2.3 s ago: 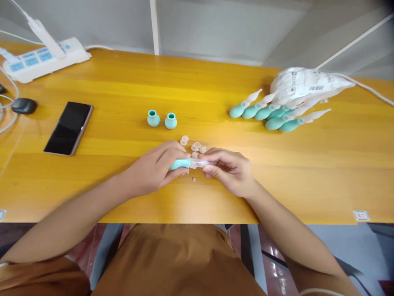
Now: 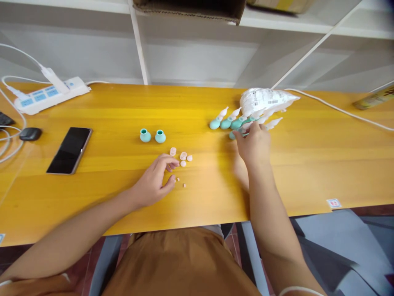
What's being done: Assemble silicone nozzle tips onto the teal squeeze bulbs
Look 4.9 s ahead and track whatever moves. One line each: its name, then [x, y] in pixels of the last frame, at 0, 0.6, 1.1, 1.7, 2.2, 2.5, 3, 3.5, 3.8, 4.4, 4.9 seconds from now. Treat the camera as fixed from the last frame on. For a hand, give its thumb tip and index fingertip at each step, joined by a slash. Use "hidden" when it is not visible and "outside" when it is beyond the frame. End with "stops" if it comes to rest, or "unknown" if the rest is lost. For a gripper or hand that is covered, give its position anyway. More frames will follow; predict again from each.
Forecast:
white silicone nozzle tip: [190, 158] [190, 158] [190, 158] [190, 158] [190, 158] [192, 158] [196, 157] [201, 148] [188, 163] [184, 170] [184, 170]
tiny translucent valve piece: [175, 180] [175, 180] [175, 180] [175, 180] [175, 180] [175, 180] [175, 175] [175, 170] [177, 170] stops
left hand: [173, 175]/[178, 166] [172, 176]/[179, 170] [172, 174]/[179, 168] [165, 167]/[169, 169] [168, 167]/[172, 169] [172, 179]/[174, 178] [177, 179]/[178, 180] [173, 173]/[175, 172] [177, 173]/[176, 172] [179, 175]/[179, 174] [177, 174]/[180, 172]
right hand: [234, 129]/[244, 131] [233, 132]/[243, 131] [234, 130]/[251, 120] [198, 156]/[193, 153] [191, 162]/[186, 157] [193, 162]/[188, 160] [196, 160]/[194, 159] [198, 152]/[199, 148] [189, 167]/[189, 162] [185, 176]/[183, 171] [185, 175]/[184, 170]

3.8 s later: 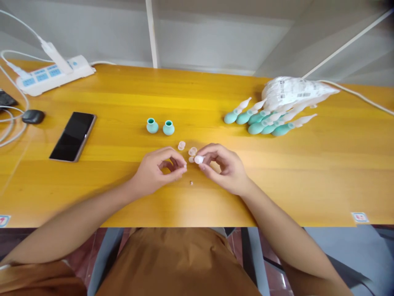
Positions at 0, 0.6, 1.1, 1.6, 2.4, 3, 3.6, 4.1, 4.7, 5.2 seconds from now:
white silicone nozzle tip: [199, 160] [193, 168] [193, 167] [192, 169] [196, 163] [197, 162] [198, 162] [202, 167] [198, 172] [198, 172]
left hand: [185, 170]/[184, 168] [186, 172]/[187, 170] [185, 171]/[188, 169] [190, 172]/[190, 170] [185, 172]/[199, 163] [180, 170]/[200, 162] [178, 171]/[201, 166] [178, 173]/[183, 170] [179, 174]/[179, 176] [180, 173]/[181, 175]
right hand: [199, 165]/[199, 158] [193, 174]/[192, 169] [193, 173]/[193, 167] [192, 175]/[191, 167] [196, 168]/[197, 162] [196, 167]/[198, 160] [197, 168]/[198, 162] [205, 169]/[199, 168] [204, 165]/[198, 161] [204, 155]/[187, 148]

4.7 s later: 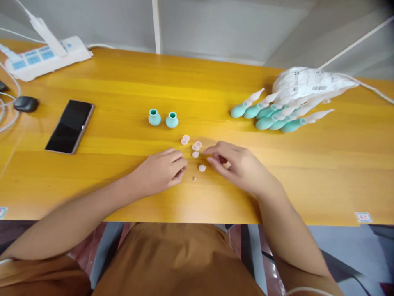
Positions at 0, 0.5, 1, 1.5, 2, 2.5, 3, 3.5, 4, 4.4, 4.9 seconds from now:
clear plastic connector tube: [197, 146] [196, 146] [201, 146] [206, 152] [198, 164] [198, 166] [198, 166] [199, 164] [198, 166] stops
tiny translucent valve piece: hidden hidden hidden [186, 159] [191, 163] [194, 166] hidden hidden hidden hidden hidden
left hand: [181, 169]/[181, 171] [183, 168]/[184, 170] [184, 167]/[185, 168] [182, 161]/[186, 161] [187, 164]/[191, 165] [192, 168]/[194, 168] [193, 169]/[193, 167] [192, 166]/[198, 163] [193, 171]/[200, 164] [192, 173]/[197, 169] [193, 175]/[198, 167]
right hand: [209, 160]/[203, 156] [209, 150]/[191, 142] [206, 149]/[195, 145] [208, 155]/[206, 149] [201, 169]/[197, 161] [199, 172]/[193, 164] [199, 173]/[193, 165] [199, 169]/[198, 162] [199, 171]/[200, 162] [197, 178]/[200, 169] [198, 178]/[200, 167]

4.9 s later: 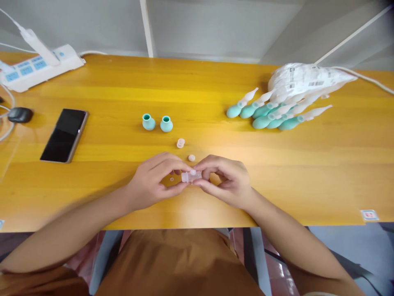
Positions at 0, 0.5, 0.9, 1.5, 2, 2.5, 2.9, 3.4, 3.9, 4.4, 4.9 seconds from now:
left hand: [188, 180]/[192, 173] [188, 181]/[190, 178] [187, 179]/[190, 174] [188, 182]/[191, 177] [189, 182]/[192, 175] [186, 178]/[189, 170] [185, 181]/[186, 180] [184, 183]/[186, 182] [186, 183]/[188, 179] [188, 178]/[183, 171] [189, 178]/[183, 172]
right hand: [193, 184]/[193, 173] [191, 188]/[192, 178] [191, 187]/[192, 172] [191, 191]/[192, 172] [198, 184]/[195, 165] [201, 177]/[200, 168] [199, 177]/[198, 173] [200, 174]/[199, 173] [200, 175]/[199, 172] [199, 182]/[205, 172] [202, 175]/[205, 172]

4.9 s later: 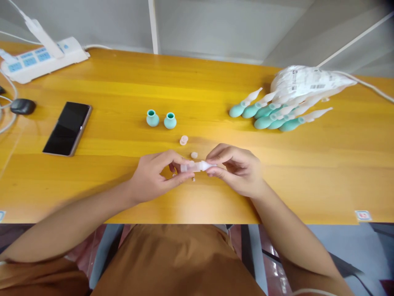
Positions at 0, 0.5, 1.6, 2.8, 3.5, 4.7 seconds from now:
teal squeeze bulb: [152, 118] [152, 118] [152, 118] [177, 152] [178, 163] [176, 157]
white silicone nozzle tip: [206, 166] [204, 166] [200, 164] [217, 145] [204, 163] [205, 160]
clear plastic connector tube: [190, 167] [191, 167] [189, 168] [205, 145] [194, 164] [194, 158]
left hand: [193, 173]/[187, 168] [193, 172]/[183, 170] [192, 180]/[190, 169] [183, 157]/[184, 144] [184, 152]/[180, 165] [186, 163]/[185, 154]
right hand: [206, 171]/[209, 168] [210, 168]/[207, 176] [194, 174]/[190, 163] [212, 153]/[214, 144] [206, 165]/[203, 171] [200, 166]/[196, 158]

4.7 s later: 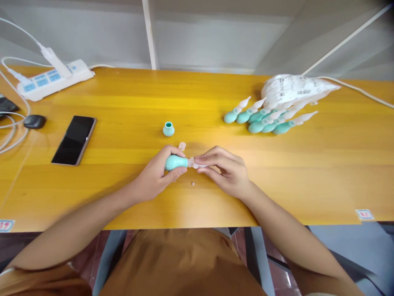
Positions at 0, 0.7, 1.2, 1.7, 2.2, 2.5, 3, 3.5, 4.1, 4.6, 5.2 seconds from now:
teal squeeze bulb: [175, 163] [178, 170] [184, 167] [189, 165] [243, 120] [245, 122] [245, 125] stops
white silicone nozzle tip: [202, 164] [203, 167] [212, 156] [212, 148] [272, 113] [266, 112] [263, 113] stops
clear plastic connector tube: [192, 163] [194, 168] [201, 160] [203, 155] [258, 116] hidden hidden hidden [253, 120] stops
left hand: [185, 168]/[184, 159] [187, 175]/[186, 166] [189, 177]/[190, 160] [187, 176]/[185, 163] [183, 173]/[191, 161] [185, 178]/[194, 166] [183, 176]/[194, 165] [182, 176]/[193, 164] [174, 178]/[178, 176] [174, 178]/[172, 181] [175, 167]/[176, 169]
right hand: [198, 170]/[194, 163] [200, 173]/[196, 167] [204, 163]/[203, 156] [207, 161]/[210, 150] [258, 118]/[263, 115] [257, 114]/[262, 115] [253, 115]/[259, 113] [253, 113]/[261, 110] [207, 155]/[199, 156] [194, 163]/[192, 164] [194, 165]/[193, 164]

